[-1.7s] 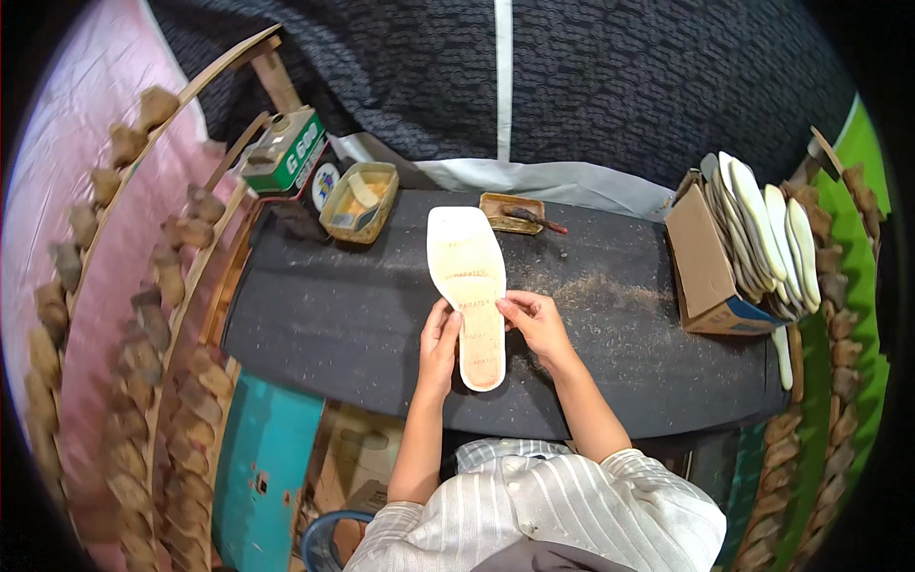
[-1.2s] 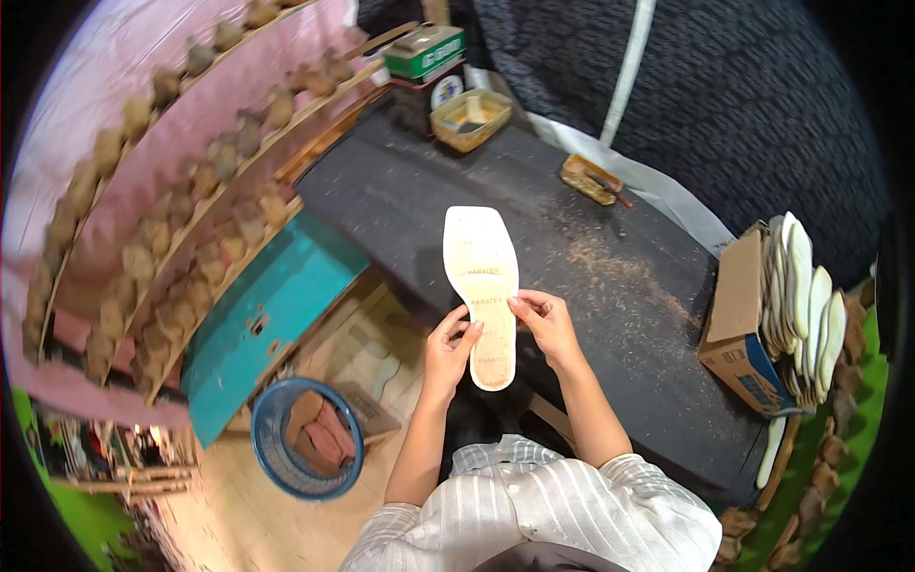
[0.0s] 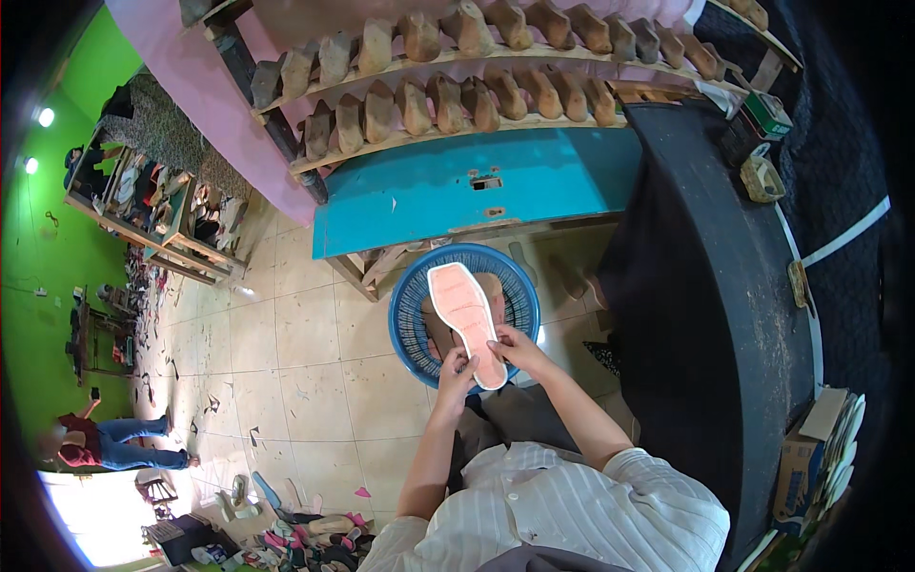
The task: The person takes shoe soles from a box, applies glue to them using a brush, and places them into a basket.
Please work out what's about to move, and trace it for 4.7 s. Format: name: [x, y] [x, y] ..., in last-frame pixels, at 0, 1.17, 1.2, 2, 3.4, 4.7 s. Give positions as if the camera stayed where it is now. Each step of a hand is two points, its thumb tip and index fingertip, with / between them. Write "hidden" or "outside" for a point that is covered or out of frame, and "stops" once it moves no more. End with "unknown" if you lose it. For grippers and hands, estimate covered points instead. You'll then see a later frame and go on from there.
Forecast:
white-edged tan shoe sole: [467, 320] [455, 320] [453, 320] [495, 317] hidden [690, 368]
left hand: [479, 357]/[473, 348] [445, 344]/[415, 354] [444, 346]/[414, 354] [466, 329]/[464, 330] [785, 406]/[786, 404] [766, 367]/[768, 363]
right hand: [490, 340]/[487, 331] [489, 334]/[482, 309] [490, 334]/[482, 309] [555, 355]/[560, 349] unknown

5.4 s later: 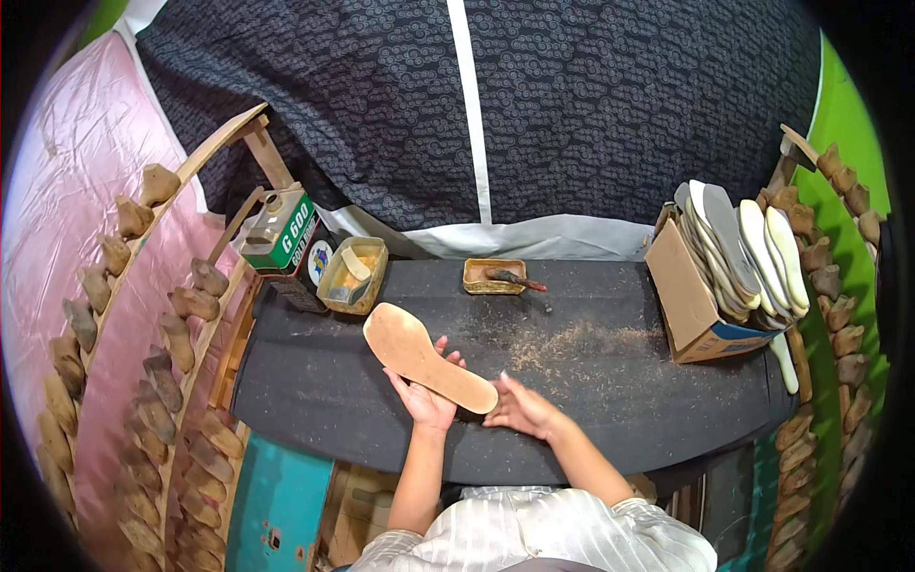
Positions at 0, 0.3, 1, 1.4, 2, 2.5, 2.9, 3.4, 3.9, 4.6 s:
shoe sole with plain brown underside: [426, 362] [430, 357] [442, 356] [452, 361] [460, 361] [465, 360] [465, 362] [461, 360] stops
glue brush: [515, 279] [515, 279] [514, 268] [450, 325] [467, 327] [492, 317] [497, 317] [512, 307] [493, 317] [497, 321]
left hand: [384, 370]/[422, 334] [392, 355]/[432, 335] [405, 356]/[456, 343] [414, 359]/[468, 351] [423, 360]/[476, 355] [427, 361]/[481, 358] [427, 361]/[482, 358] [422, 362]/[478, 358] stops
right hand: [505, 373]/[483, 387] [530, 303]/[546, 290] [519, 282]/[525, 273] [473, 347]/[469, 333] [488, 352]/[484, 340] [509, 342]/[510, 331] [513, 340]/[513, 331] [523, 330]/[525, 322] [519, 336]/[522, 322] [517, 342]/[521, 332]

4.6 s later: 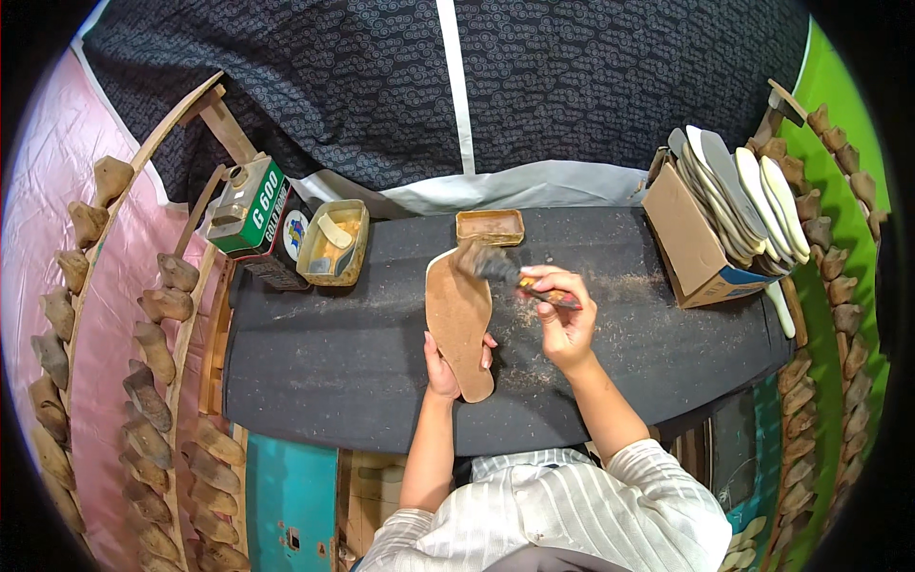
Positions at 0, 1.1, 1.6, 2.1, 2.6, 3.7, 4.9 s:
shoe sole with plain brown underside: [459, 323] [444, 323] [438, 321] stops
glue brush: [513, 277] [493, 307] [516, 223] [512, 219] [468, 286] [490, 323] [479, 322]
left hand: [420, 330]/[479, 320] [407, 333]/[465, 318] [398, 334]/[460, 317] [404, 335]/[462, 315] [402, 335]/[461, 317] [393, 337]/[450, 314] [395, 334]/[446, 308]
right hand: [539, 299]/[541, 288] [505, 336]/[511, 319] [532, 230]/[529, 220] [521, 229]/[521, 218] [493, 310]/[488, 297] [519, 333]/[507, 323] [510, 340]/[497, 327]

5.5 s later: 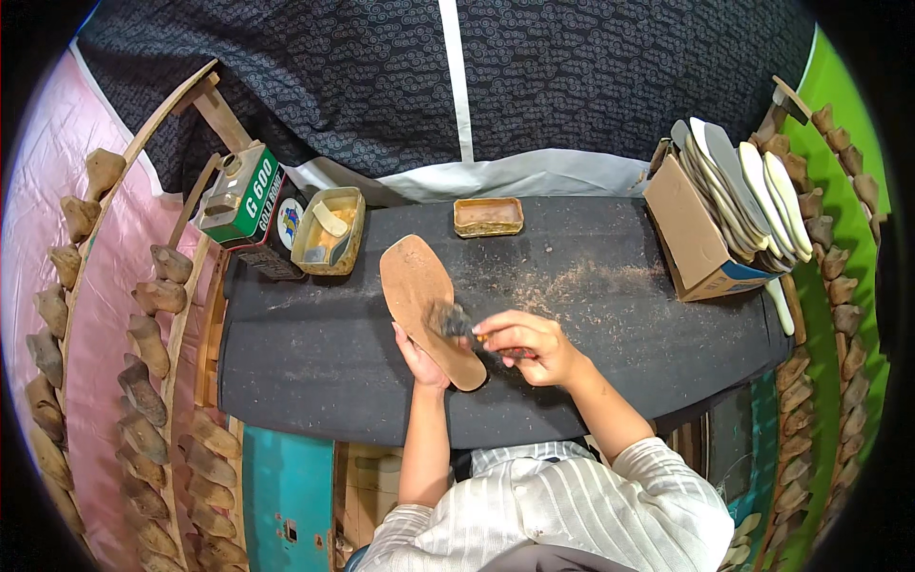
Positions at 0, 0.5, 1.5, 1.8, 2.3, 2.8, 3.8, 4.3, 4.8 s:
glue brush: [473, 333] [478, 344] [477, 333] [479, 331] [502, 317] [501, 215] [466, 370] [454, 345] [436, 328]
right hand: [508, 347]/[491, 343] [511, 360]/[495, 352] [511, 351]/[489, 344] [508, 358]/[492, 348] [533, 320]/[519, 316] [515, 218]/[508, 205] [491, 391]/[475, 383] [479, 366]/[467, 361] [463, 360]/[449, 350]

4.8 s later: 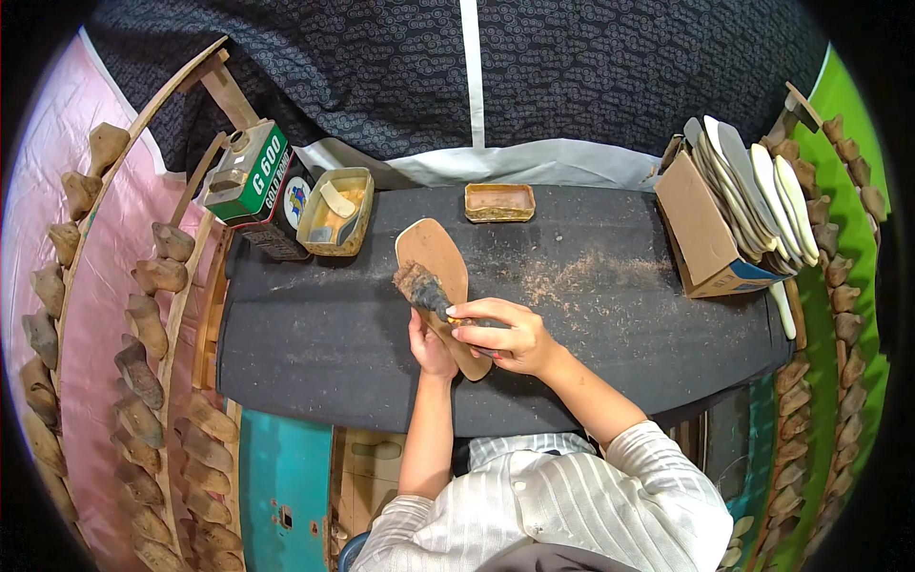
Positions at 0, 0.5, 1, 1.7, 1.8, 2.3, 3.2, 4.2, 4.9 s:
shoe sole with plain brown underside: [440, 297] [430, 297] [428, 295] [424, 295] [423, 295] [416, 294] [421, 294] [416, 300] [412, 301]
glue brush: [446, 312] [469, 363] [474, 358] [528, 261] [524, 205] [521, 194] [498, 373] [492, 386] [500, 383]
left hand: [408, 312]/[434, 289] [398, 312]/[431, 288] [396, 313]/[427, 285] [382, 308]/[413, 282] [388, 307]/[416, 282] [391, 313]/[413, 283] [394, 312]/[421, 280] [388, 315]/[415, 282] [385, 317]/[409, 284]
right hand: [472, 346]/[459, 335] [500, 387]/[482, 382] [499, 387]/[485, 378] [563, 284]/[546, 269] [547, 222]/[538, 207] [541, 209]/[531, 195] [515, 395]/[509, 385] [522, 410]/[511, 402] [529, 408]/[519, 400]

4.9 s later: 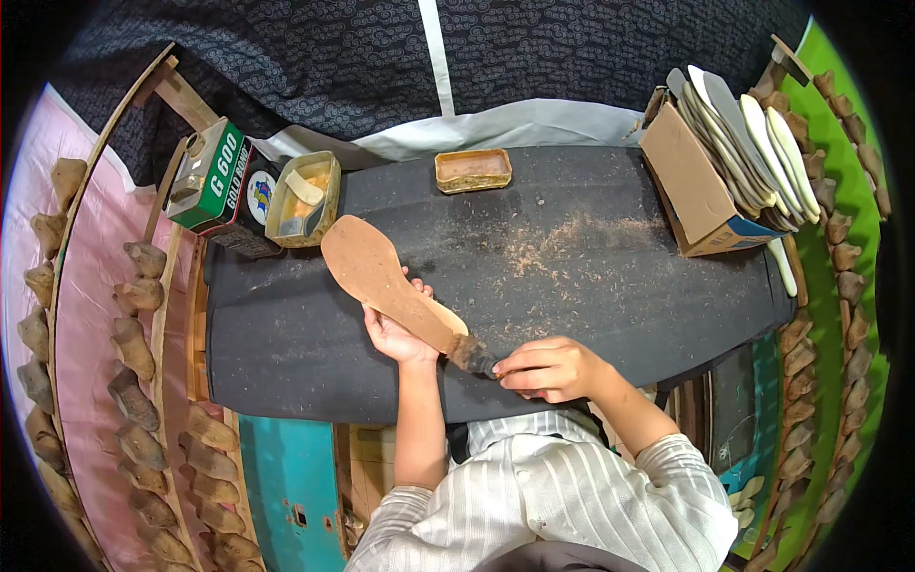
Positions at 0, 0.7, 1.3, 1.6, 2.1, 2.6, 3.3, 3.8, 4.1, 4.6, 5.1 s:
shoe sole with plain brown underside: [389, 286] [391, 286] [398, 272] [393, 272] [398, 272] [405, 270] [398, 273] [394, 276] [392, 279] [395, 274] [416, 271]
glue brush: [489, 366] [510, 324] [492, 165] [499, 160] [470, 310] [489, 336] [491, 357] [485, 371] [487, 375] [513, 338] [472, 307]
left hand: [363, 305]/[384, 268] [362, 303]/[387, 265] [368, 294]/[396, 257] [365, 295]/[391, 258] [366, 294]/[393, 256] [371, 291]/[406, 256] [366, 294]/[396, 257] [362, 296]/[384, 259] [360, 299]/[384, 261] [365, 294]/[395, 258] [381, 291]/[413, 258]
right hand: [522, 389]/[510, 382] [541, 349]/[528, 342] [514, 165]/[499, 152] [519, 174]/[503, 159] [504, 319]/[484, 316] [516, 356]/[507, 349] [513, 381]/[505, 374] [510, 393]/[503, 385] [512, 398]/[500, 390] [539, 356]/[526, 349] [503, 327]/[488, 326]

